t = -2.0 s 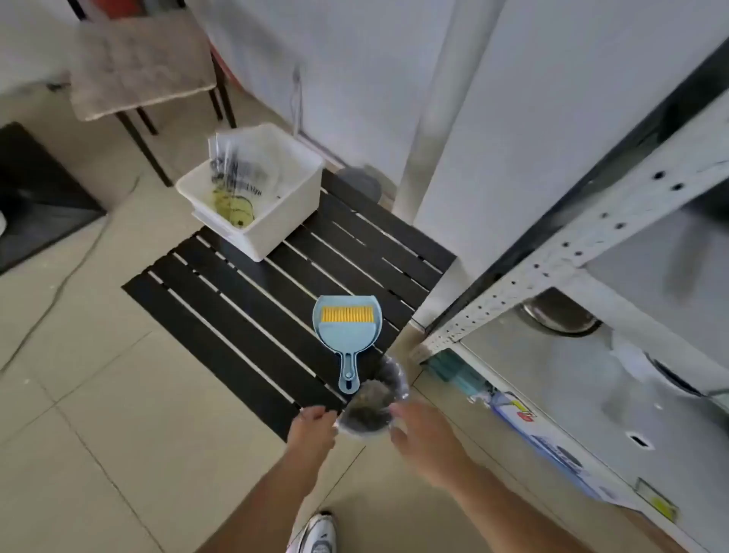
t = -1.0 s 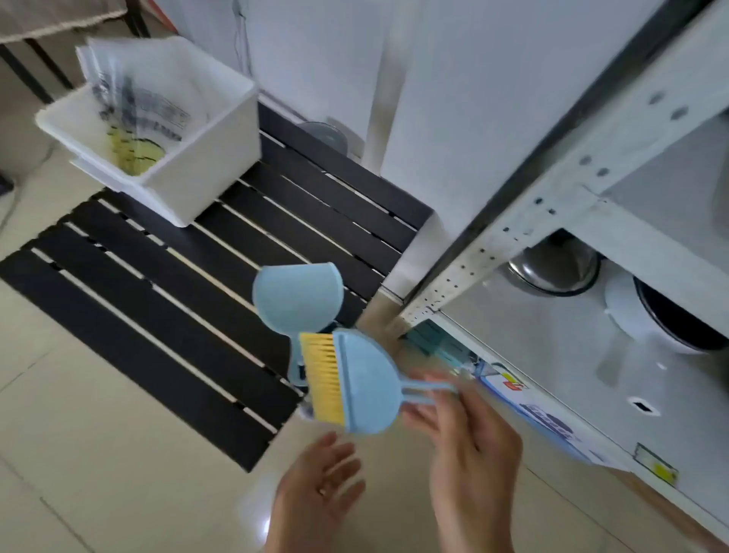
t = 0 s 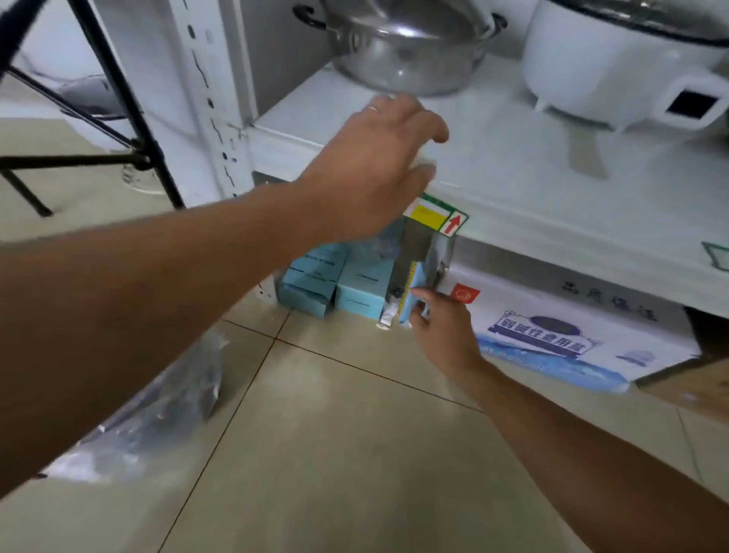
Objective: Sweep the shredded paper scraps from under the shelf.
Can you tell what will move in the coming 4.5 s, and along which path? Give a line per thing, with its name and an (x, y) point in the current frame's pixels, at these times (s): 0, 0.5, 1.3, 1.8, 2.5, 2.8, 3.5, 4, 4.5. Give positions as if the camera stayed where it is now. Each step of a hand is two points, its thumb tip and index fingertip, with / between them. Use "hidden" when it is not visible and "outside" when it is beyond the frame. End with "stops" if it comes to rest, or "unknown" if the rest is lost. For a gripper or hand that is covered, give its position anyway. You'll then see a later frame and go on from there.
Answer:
small blue broom with yellow bristles: (413, 292) (408, 289) (400, 285) (405, 283) (406, 289) (400, 282) (394, 321) (527, 422) outside
white shredded paper scraps: (388, 314) (388, 314) (384, 339) (363, 383) stops
left hand: (433, 160)/(441, 134) (429, 174)/(438, 149) (429, 172)/(435, 147) (428, 171)/(433, 147) (428, 174)/(434, 150) (427, 174)/(435, 147) (431, 173)/(437, 147) (491, 228)/(495, 190) outside
right hand: (417, 312)/(411, 295) (399, 282)/(399, 276) (406, 297)/(405, 284) (414, 297)/(413, 280) (416, 309)/(413, 290) (402, 292)/(403, 276) (399, 337)/(400, 327) (558, 426)/(547, 424) outside

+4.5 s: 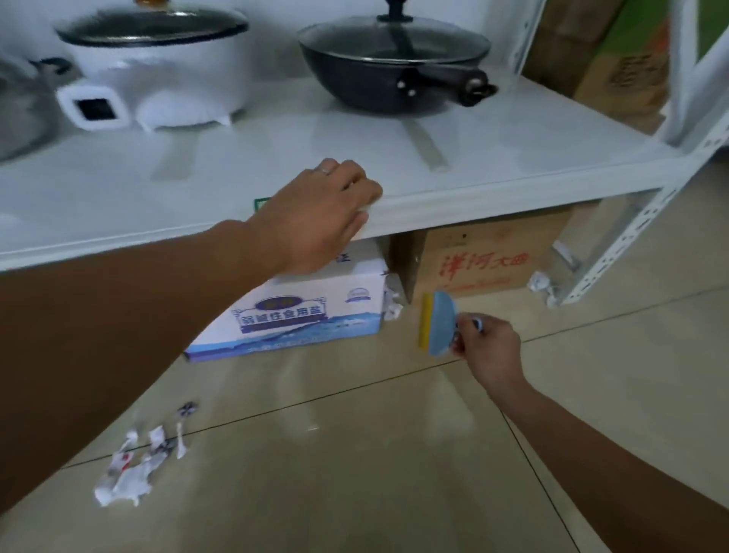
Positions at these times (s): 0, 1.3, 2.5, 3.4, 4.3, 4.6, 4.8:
small blue broom with yellow bristles: (441, 323) (409, 287) (464, 349) (558, 248) (559, 260) (564, 249) (561, 280)
left hand: (362, 212)/(372, 192) (391, 199)/(399, 175) (400, 204)/(405, 177) (587, 177)/(590, 161) (586, 184)/(581, 165) (585, 184)/(584, 164) (584, 182)/(586, 160)
right hand: (464, 319)/(459, 341) (428, 285)/(424, 301) (487, 359)/(478, 361) (568, 253)/(555, 255) (577, 267)/(568, 270) (578, 253)/(567, 259) (581, 291)/(577, 291)

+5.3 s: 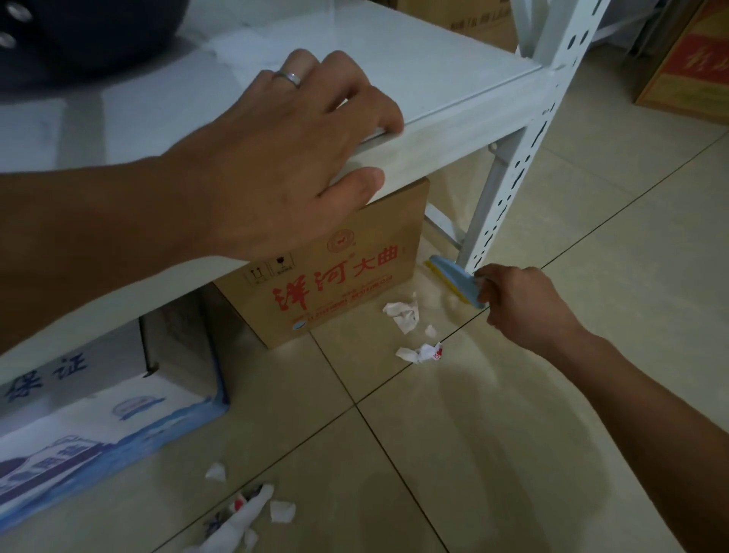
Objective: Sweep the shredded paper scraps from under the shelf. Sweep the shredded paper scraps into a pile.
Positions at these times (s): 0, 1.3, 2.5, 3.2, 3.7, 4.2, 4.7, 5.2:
small blue broom with yellow bristles: (457, 282) (411, 416) outside outside outside outside outside outside
white shredded paper scraps: (239, 519) outside outside outside outside outside outside outside
left hand: (375, 164)/(387, 111) outside outside outside outside outside outside outside
right hand: (495, 294)/(481, 290) (446, 425)/(447, 432) outside outside outside outside outside outside

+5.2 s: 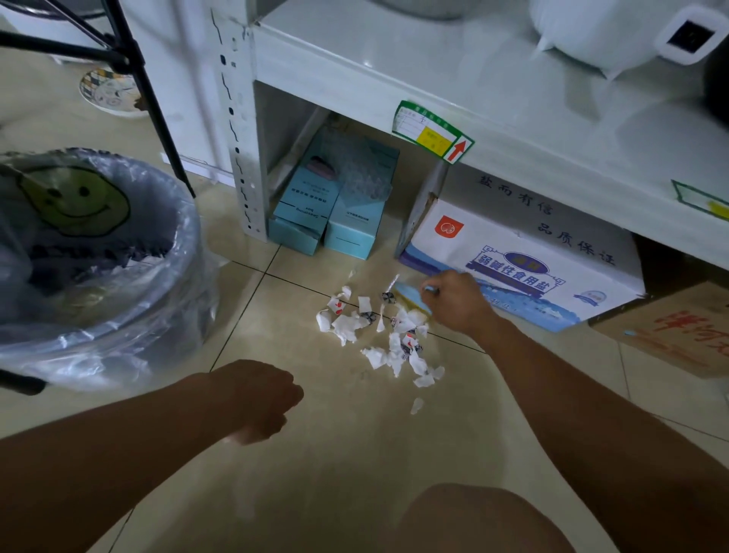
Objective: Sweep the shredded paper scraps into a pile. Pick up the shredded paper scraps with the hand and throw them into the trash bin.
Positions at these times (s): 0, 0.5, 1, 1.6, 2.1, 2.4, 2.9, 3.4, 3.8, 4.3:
small blue broom with yellow bristles: (412, 296) (351, 268) (332, 309) (458, 356) (522, 387) (502, 400) (494, 417) stops
white shredded paper scraps: (382, 336) (378, 345) (381, 356) (390, 361) (390, 361) (390, 361) (395, 362) (394, 362) (358, 302) (61, 234)
left hand: (288, 410)/(293, 392) (286, 421)/(288, 402) (288, 413)/(291, 393) (309, 405)/(316, 386) (340, 363)/(347, 328) (357, 369)/(365, 318) (360, 376)/(390, 315) (379, 356)/(385, 358) (344, 292)/(342, 297) (48, 247)/(64, 233)
right hand: (428, 292)/(429, 306) (371, 268)/(363, 269) (359, 315)/(350, 318) (482, 355)/(479, 368) (559, 414)/(551, 425) (515, 437)/(523, 477) (409, 400)/(427, 336) (398, 374)/(396, 368) (358, 307)/(360, 307) (98, 237)/(107, 225)

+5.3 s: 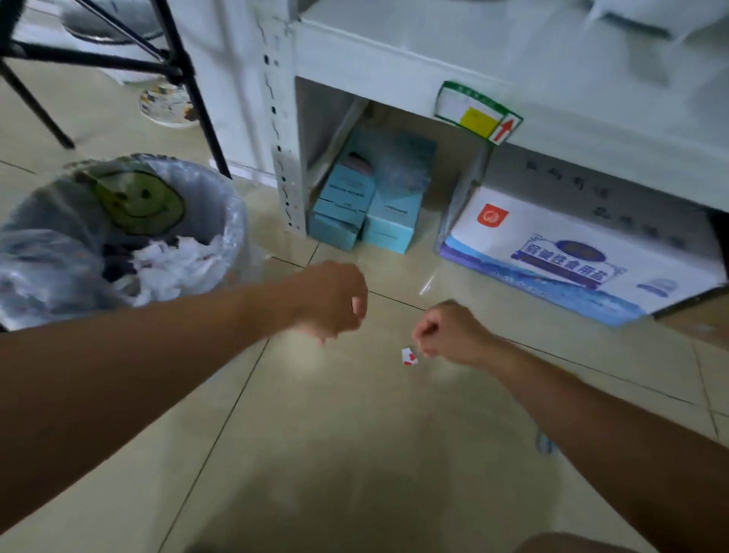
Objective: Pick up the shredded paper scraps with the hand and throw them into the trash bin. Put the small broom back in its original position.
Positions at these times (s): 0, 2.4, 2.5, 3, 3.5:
small blue broom with yellow bristles: (544, 439) (547, 357) (525, 311) (230, 72) hidden
left hand: (359, 313)/(361, 317) (259, 290)/(261, 280) (362, 299)/(347, 294) outside/(305, 63) unknown
right hand: (428, 345)/(421, 349) (545, 391)/(550, 409) (533, 367)/(538, 372) (314, 168)/(307, 116) unknown

